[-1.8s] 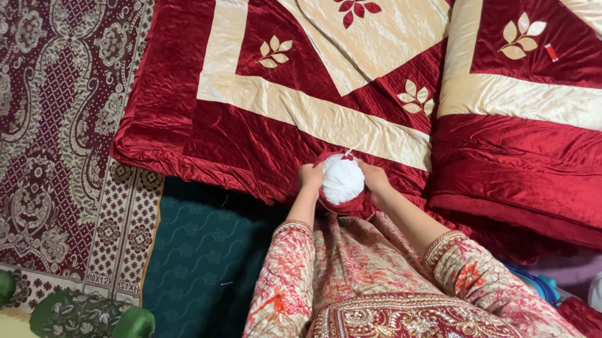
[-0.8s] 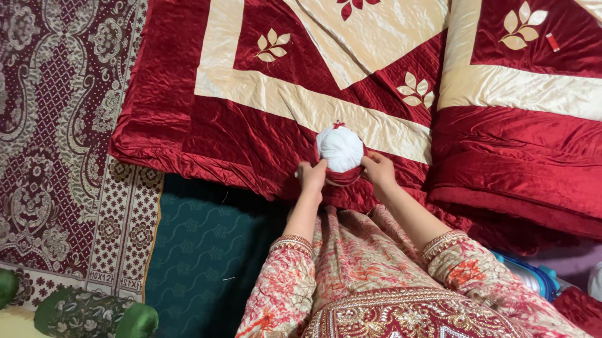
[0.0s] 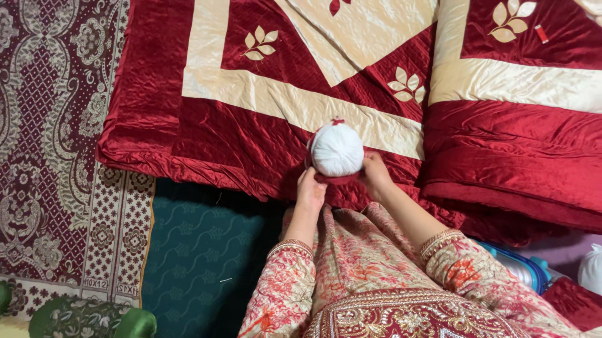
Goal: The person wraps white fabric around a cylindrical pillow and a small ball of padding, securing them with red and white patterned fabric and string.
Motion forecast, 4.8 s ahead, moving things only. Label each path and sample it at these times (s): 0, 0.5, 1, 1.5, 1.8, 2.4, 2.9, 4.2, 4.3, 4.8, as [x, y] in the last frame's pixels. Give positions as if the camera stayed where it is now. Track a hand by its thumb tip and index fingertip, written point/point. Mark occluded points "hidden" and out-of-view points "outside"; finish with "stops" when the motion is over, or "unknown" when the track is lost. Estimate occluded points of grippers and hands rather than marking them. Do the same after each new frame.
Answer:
white bolster pillow insert: [337, 150] [337, 145] [339, 162] [341, 149] [352, 133] [340, 149] [315, 150] [346, 153] [343, 150] [320, 165]
red and cream bolster cover: [337, 179] [324, 169] [291, 176] [282, 178] [297, 136] [292, 166] [302, 175] [283, 184] [283, 180] [265, 156]
left hand: [316, 169]/[316, 160] [327, 167]/[330, 158] [315, 143]/[315, 146] [311, 137]/[305, 140] [341, 143]/[316, 147] [302, 157]/[294, 147] [297, 141]/[295, 140] [307, 159]/[303, 151] [306, 161]/[303, 149] [293, 155]/[290, 139]
right hand: [359, 158]/[357, 155] [339, 173]/[342, 135] [347, 168]/[350, 154] [360, 138]/[367, 136] [369, 124]/[370, 130] [368, 128]/[360, 136] [319, 197]/[310, 136] [361, 132]/[369, 126] [348, 139]/[367, 122] [330, 195]/[316, 154]

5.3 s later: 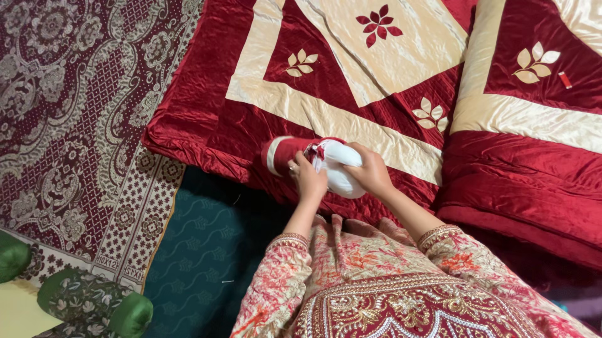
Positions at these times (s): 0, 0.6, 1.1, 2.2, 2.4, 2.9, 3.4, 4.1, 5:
white bolster pillow insert: [342, 169] [349, 165] [335, 144] [317, 144] [325, 137] [324, 139] [316, 136] [315, 142] [337, 132]
red and cream bolster cover: [287, 156] [305, 163] [274, 107] [277, 84] [267, 85] [277, 73] [238, 87] [271, 88] [273, 56]
left hand: [322, 168]/[299, 150] [315, 159]/[290, 149] [306, 137]/[292, 133] [276, 134]/[292, 123] [295, 137]/[316, 126] [278, 123]/[295, 110] [282, 115]/[247, 121] [278, 121]/[261, 127] [319, 123]/[299, 106]
right hand: [342, 166]/[344, 147] [365, 148]/[362, 141] [354, 136]/[358, 127] [330, 168]/[328, 140] [341, 152]/[345, 123] [344, 145]/[340, 120] [326, 161]/[339, 112] [327, 162]/[314, 128] [334, 148]/[355, 90]

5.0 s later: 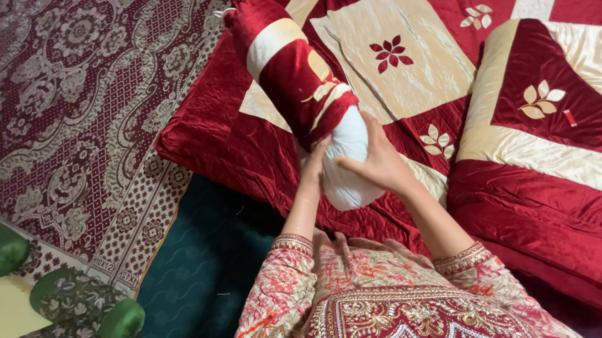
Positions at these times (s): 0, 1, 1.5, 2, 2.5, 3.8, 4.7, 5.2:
white bolster pillow insert: [344, 148] [312, 151] [319, 154] [335, 160] [347, 166] [366, 178] [344, 160] [335, 162]
red and cream bolster cover: [292, 75] [280, 77] [295, 102] [301, 110] [296, 123] [309, 126] [305, 112] [308, 108]
left hand: [328, 138]/[310, 123] [284, 124]/[302, 122] [297, 142]/[309, 138] [315, 144]/[298, 103] [299, 133]/[303, 105] [288, 151]/[292, 122] [287, 136]/[280, 109] [292, 142]/[287, 112]
right hand: [341, 162]/[364, 111] [314, 170]/[318, 121] [311, 171]/[323, 130] [330, 174]/[331, 142] [336, 182]/[325, 157] [329, 172]/[330, 164] [329, 184]/[343, 152] [319, 176]/[371, 137]

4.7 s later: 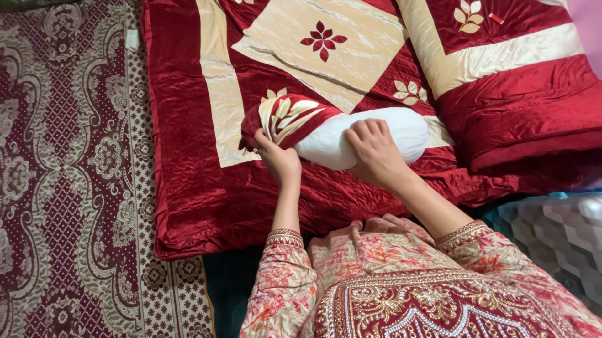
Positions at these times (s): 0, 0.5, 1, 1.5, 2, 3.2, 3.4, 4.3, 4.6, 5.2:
white bolster pillow insert: [348, 139] [341, 146] [372, 121] [366, 123] [342, 128] [369, 113] [373, 112] [389, 120] [387, 130] [400, 116]
red and cream bolster cover: [286, 120] [290, 115] [296, 125] [281, 131] [265, 151] [293, 131] [299, 130] [318, 110] [302, 118] [303, 112]
left hand: [283, 150]/[263, 131] [293, 153]/[275, 129] [322, 140]/[308, 109] [292, 125]/[297, 118] [283, 135]/[281, 122] [282, 153]/[259, 147] [285, 150]/[257, 150] [303, 112]/[266, 129] [266, 135]/[270, 149] [250, 155]/[255, 135]
right hand: [350, 167]/[347, 133] [334, 166]/[359, 106] [355, 149]/[354, 120] [347, 157]/[348, 131] [350, 158]/[345, 117] [360, 144]/[354, 134] [368, 142]/[363, 131] [373, 124]/[368, 91] [372, 127]/[361, 94] [379, 103]/[375, 75]

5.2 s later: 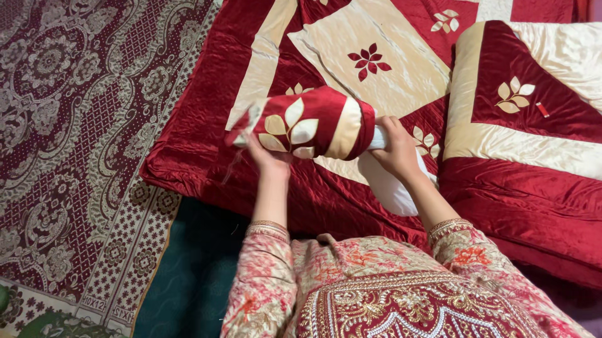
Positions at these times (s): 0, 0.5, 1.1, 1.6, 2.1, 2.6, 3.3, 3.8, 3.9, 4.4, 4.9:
white bolster pillow insert: [380, 169] [377, 167] [382, 143] [351, 147] [336, 161] [337, 167] [310, 170] [292, 163] [287, 159] [278, 154] [274, 163]
red and cream bolster cover: [306, 125] [312, 131] [253, 158] [339, 172] stops
left hand: [240, 136]/[256, 123] [267, 124]/[273, 124] [247, 142]/[257, 140] [323, 128]/[320, 117] [318, 152]/[323, 147] [313, 164]/[317, 160] [276, 152]/[278, 145] [250, 143]/[254, 138] [247, 139]/[251, 136] [245, 132]/[249, 131] [259, 144]/[265, 138]
right hand: [368, 148]/[375, 123] [368, 157]/[371, 128] [386, 146]/[402, 124] [351, 167]/[380, 131] [356, 153]/[359, 139] [365, 148]/[366, 151] [333, 147]/[337, 147] [326, 135]/[324, 134] [324, 131]/[323, 131] [311, 127]/[314, 123] [270, 145]/[269, 136]

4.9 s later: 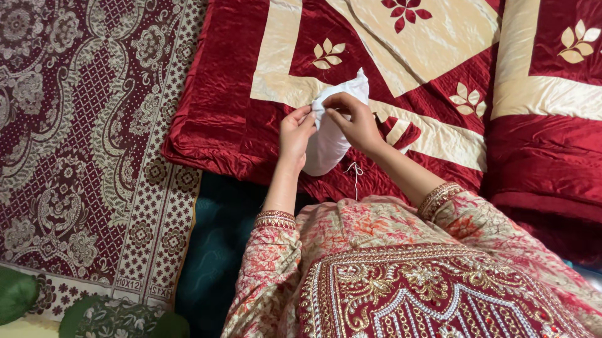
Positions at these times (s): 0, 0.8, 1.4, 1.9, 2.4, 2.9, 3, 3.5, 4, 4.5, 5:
white bolster pillow insert: [331, 131] [327, 138] [328, 138] [328, 135] [321, 140] [311, 134] [311, 133] [320, 138] [326, 145] [340, 150] [332, 153]
left hand: [313, 112]/[318, 106] [317, 106]/[323, 110] [304, 103]/[319, 105] [305, 110]/[312, 108] [290, 114]/[297, 117] [261, 108]/[270, 105] [263, 113]/[268, 108] [299, 127]/[296, 124] [311, 133]/[310, 131] [329, 145]/[332, 142] [318, 147]/[317, 140]
right hand: [328, 112]/[327, 103] [317, 118]/[332, 106] [323, 110]/[328, 108] [340, 98]/[344, 97] [340, 103]/[340, 90] [339, 97]/[342, 104] [338, 102]/[344, 109] [332, 114]/[326, 115] [328, 153]/[324, 129] [351, 151]/[351, 144] [337, 153]/[330, 138]

